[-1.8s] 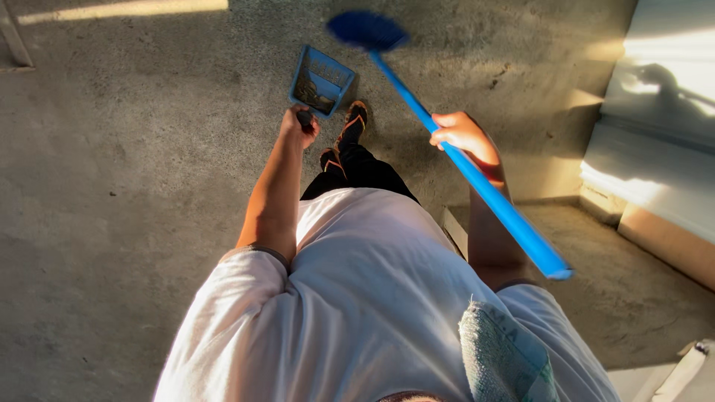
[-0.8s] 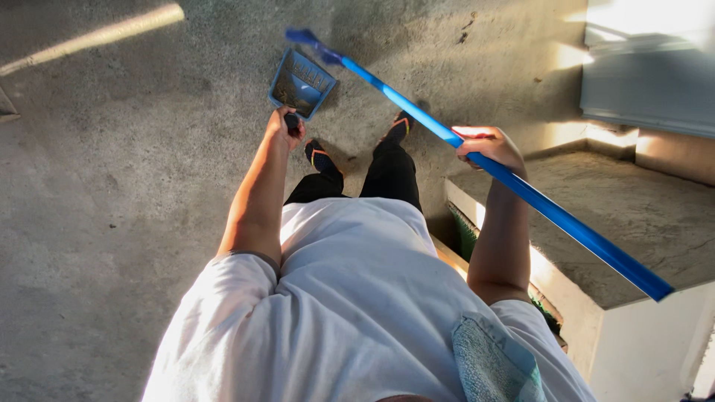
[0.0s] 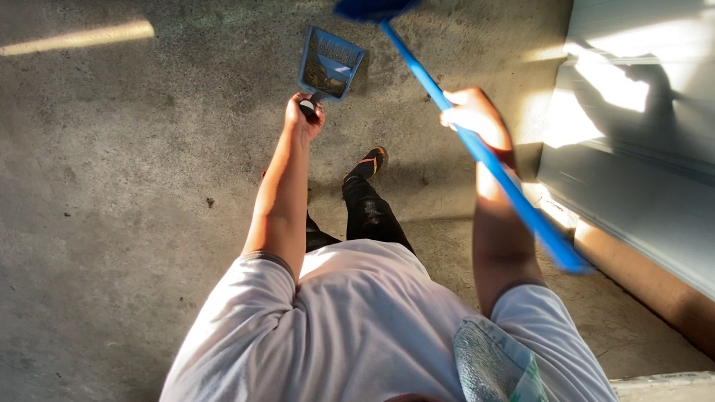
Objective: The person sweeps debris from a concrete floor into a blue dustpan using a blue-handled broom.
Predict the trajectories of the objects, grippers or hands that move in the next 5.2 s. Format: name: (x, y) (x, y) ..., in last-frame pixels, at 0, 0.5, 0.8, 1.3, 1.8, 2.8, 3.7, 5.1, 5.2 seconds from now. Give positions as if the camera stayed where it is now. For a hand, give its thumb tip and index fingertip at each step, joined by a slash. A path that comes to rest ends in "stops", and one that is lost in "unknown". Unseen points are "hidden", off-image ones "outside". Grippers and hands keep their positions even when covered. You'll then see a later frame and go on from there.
blue-handled broom: (459, 123) (443, 114) (472, 131) (421, 141) (492, 166) (452, 222) (537, 194) (570, 189) (559, 190)
blue dustpan: (331, 65) (333, 71) (331, 78) (323, 93) (345, 100) (362, 131) (418, 104) (414, 94) (413, 95)
left hand: (308, 93)/(314, 100) (305, 103)/(312, 110) (306, 102)/(313, 108) (296, 119)/(304, 123) (314, 132)/(319, 141) (337, 144)/(335, 152) (388, 121)/(386, 133) (387, 109)/(384, 118) (382, 112)/(381, 122)
right hand: (446, 118)/(437, 111) (430, 94)/(434, 72) (466, 138)/(453, 115) (414, 147)/(411, 129) (479, 161)/(482, 136) (448, 212)/(454, 201) (535, 185)/(535, 179) (573, 199)/(570, 179) (555, 190)/(559, 167)

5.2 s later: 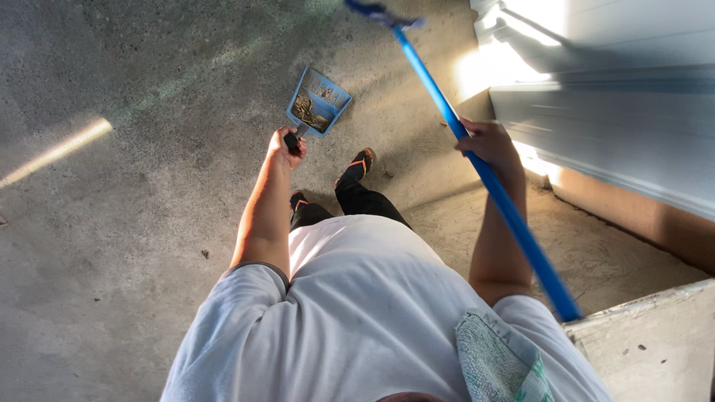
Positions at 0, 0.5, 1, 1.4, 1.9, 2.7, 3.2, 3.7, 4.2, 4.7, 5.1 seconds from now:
blue-handled broom: (467, 145) (433, 176) (371, 205) (371, 254) (422, 258) (453, 286) (435, 252) (469, 278) (467, 295) (461, 266) (465, 295)
blue dustpan: (318, 102) (306, 118) (271, 161) (265, 172) (313, 162) (354, 167) (359, 168) (371, 166) (369, 173) (364, 167) (363, 168)
left hand: (295, 126)/(298, 135) (291, 130)/(292, 140) (254, 171)/(254, 180) (248, 175)/(247, 184) (284, 175)/(282, 183) (337, 168)/(331, 173) (336, 175)/(332, 180) (347, 173)/(344, 175) (347, 179)/(342, 184) (340, 176)/(337, 181) (342, 174)/(337, 176)
right hand: (461, 147)/(461, 123) (435, 188)/(430, 166) (362, 195)/(366, 194) (367, 259)/(365, 240) (416, 248)/(431, 231) (449, 280)/(453, 260) (433, 246)/(439, 230) (468, 271)/(482, 257) (467, 291)/(476, 277) (467, 251)/(478, 243) (467, 285)/(476, 272)

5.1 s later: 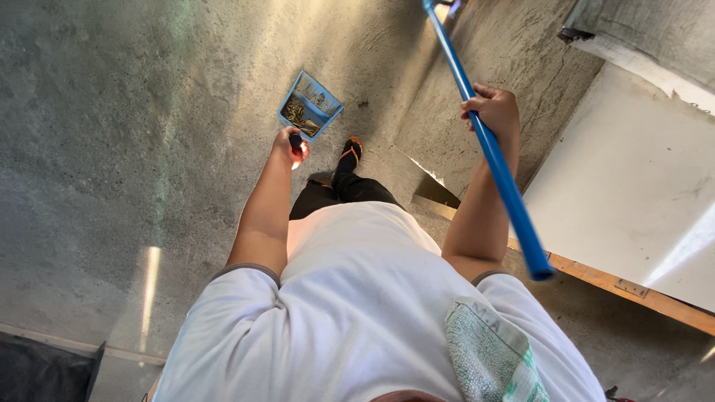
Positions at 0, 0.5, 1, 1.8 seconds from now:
blue-handled broom: (476, 117) (451, 143) (422, 164) (408, 210)
blue dustpan: (309, 106) (309, 116) (305, 133) (299, 163)
left hand: (297, 127)/(297, 133) (294, 135)/(295, 140) (287, 156)/(287, 162) (288, 178)/(286, 187)
right hand: (466, 104)/(469, 86) (446, 138)/(442, 122) (409, 156)/(420, 133) (400, 214)/(402, 199)

